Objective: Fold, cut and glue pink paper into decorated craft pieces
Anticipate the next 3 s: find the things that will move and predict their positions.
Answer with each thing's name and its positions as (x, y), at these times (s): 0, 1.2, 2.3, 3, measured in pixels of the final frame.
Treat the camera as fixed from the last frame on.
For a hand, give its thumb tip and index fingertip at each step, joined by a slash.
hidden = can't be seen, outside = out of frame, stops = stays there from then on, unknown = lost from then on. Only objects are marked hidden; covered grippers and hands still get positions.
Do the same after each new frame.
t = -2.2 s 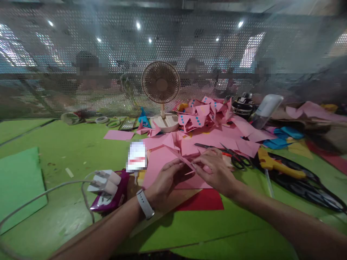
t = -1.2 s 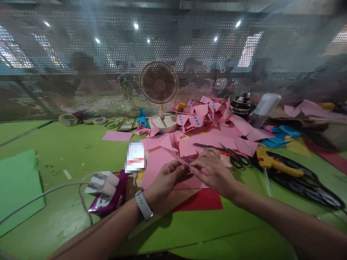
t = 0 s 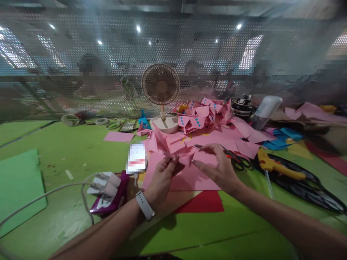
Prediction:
folded pink paper piece: (172, 150) (178, 153) (177, 152) (178, 155)
left hand: (180, 158)/(179, 160) (185, 160)/(184, 161) (183, 161)/(181, 161) (191, 169)/(190, 177)
right hand: (195, 163)/(200, 152) (199, 154)/(192, 173) (200, 155)/(194, 178) (192, 160)/(197, 171)

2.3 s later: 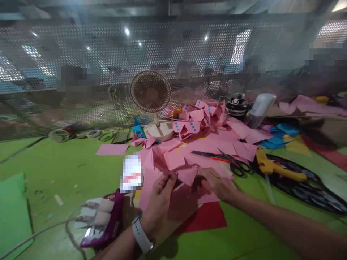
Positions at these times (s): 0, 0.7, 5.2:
folded pink paper piece: (172, 168) (174, 169) (176, 180)
left hand: (180, 176)/(178, 177) (190, 185)/(189, 193) (195, 186)/(194, 205)
right hand: (197, 170)/(193, 194) (190, 175)/(196, 185) (208, 154)/(203, 165)

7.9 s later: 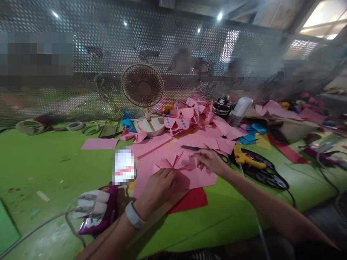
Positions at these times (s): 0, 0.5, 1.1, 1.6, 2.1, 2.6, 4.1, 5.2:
folded pink paper piece: (171, 164) (171, 163) (170, 164) (169, 164) (167, 166) (166, 168) (173, 153) (173, 157)
black-handled scissors: (220, 156) (220, 156) (215, 156) (214, 155) (210, 148) (206, 142) hidden (205, 143)
left hand: (175, 180)/(178, 176) (183, 186)/(180, 171) (181, 186)/(178, 172) (181, 186)/(178, 173) (179, 183)/(177, 178) (177, 181)/(174, 180) (166, 167)/(159, 153) (164, 166)/(166, 160)
right hand: (195, 155)/(194, 157) (223, 152)/(221, 153) (216, 163)/(216, 160) (216, 160)/(215, 158) unknown

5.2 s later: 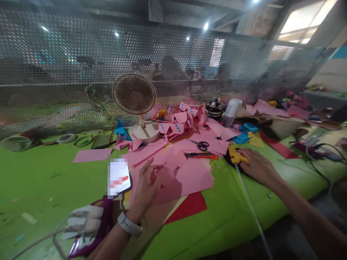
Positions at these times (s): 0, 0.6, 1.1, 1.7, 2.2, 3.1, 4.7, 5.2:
folded pink paper piece: (169, 163) (169, 164) (169, 162) (165, 173) (172, 178) (171, 171) (171, 176) (171, 176)
yellow hot glue gun: (236, 156) (243, 152) (219, 148) (183, 164) (186, 167) (183, 169) (179, 176) (179, 177)
left hand: (160, 173)/(162, 168) (160, 173)/(161, 165) (156, 174)/(158, 163) (155, 183)/(158, 170) (164, 185)/(168, 172) (163, 177)/(160, 164) (162, 178)/(162, 180) (163, 178)/(163, 181)
right hand: (241, 162)/(236, 154) (250, 157)/(248, 151) (217, 157)/(215, 154) (186, 171)/(184, 166) (187, 178)/(188, 177) (185, 177)/(187, 177) (184, 184)/(186, 184) unknown

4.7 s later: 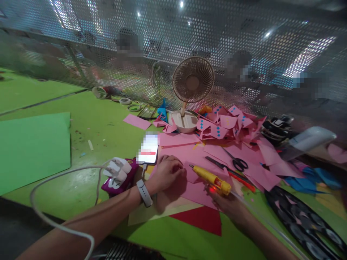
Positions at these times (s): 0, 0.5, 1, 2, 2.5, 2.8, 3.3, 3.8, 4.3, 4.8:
folded pink paper piece: (195, 172) (195, 172) (195, 172) (202, 173) stops
yellow hot glue gun: (213, 180) (212, 180) (211, 180) (208, 188) (243, 182) (264, 178) (308, 208) (311, 211) (306, 208) (300, 200)

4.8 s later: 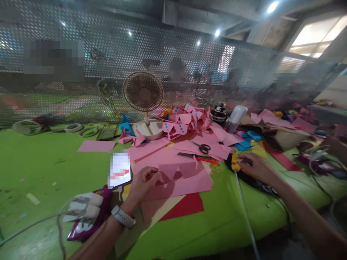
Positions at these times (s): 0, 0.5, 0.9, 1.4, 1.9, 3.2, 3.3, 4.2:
yellow paper strip: hidden hidden (170, 146) hidden hidden hidden hidden (165, 135)
left hand: (161, 172)/(160, 174) (161, 174)/(160, 175) (160, 175)/(160, 177) (158, 176)/(160, 178) (157, 178)/(160, 180) (160, 184)/(160, 167) (160, 184)/(160, 167) (152, 174)/(156, 174)
right hand: (238, 162)/(237, 159) (209, 158)/(208, 156) (179, 150)/(175, 147) (161, 145)/(162, 142) (159, 145)/(156, 141) unknown

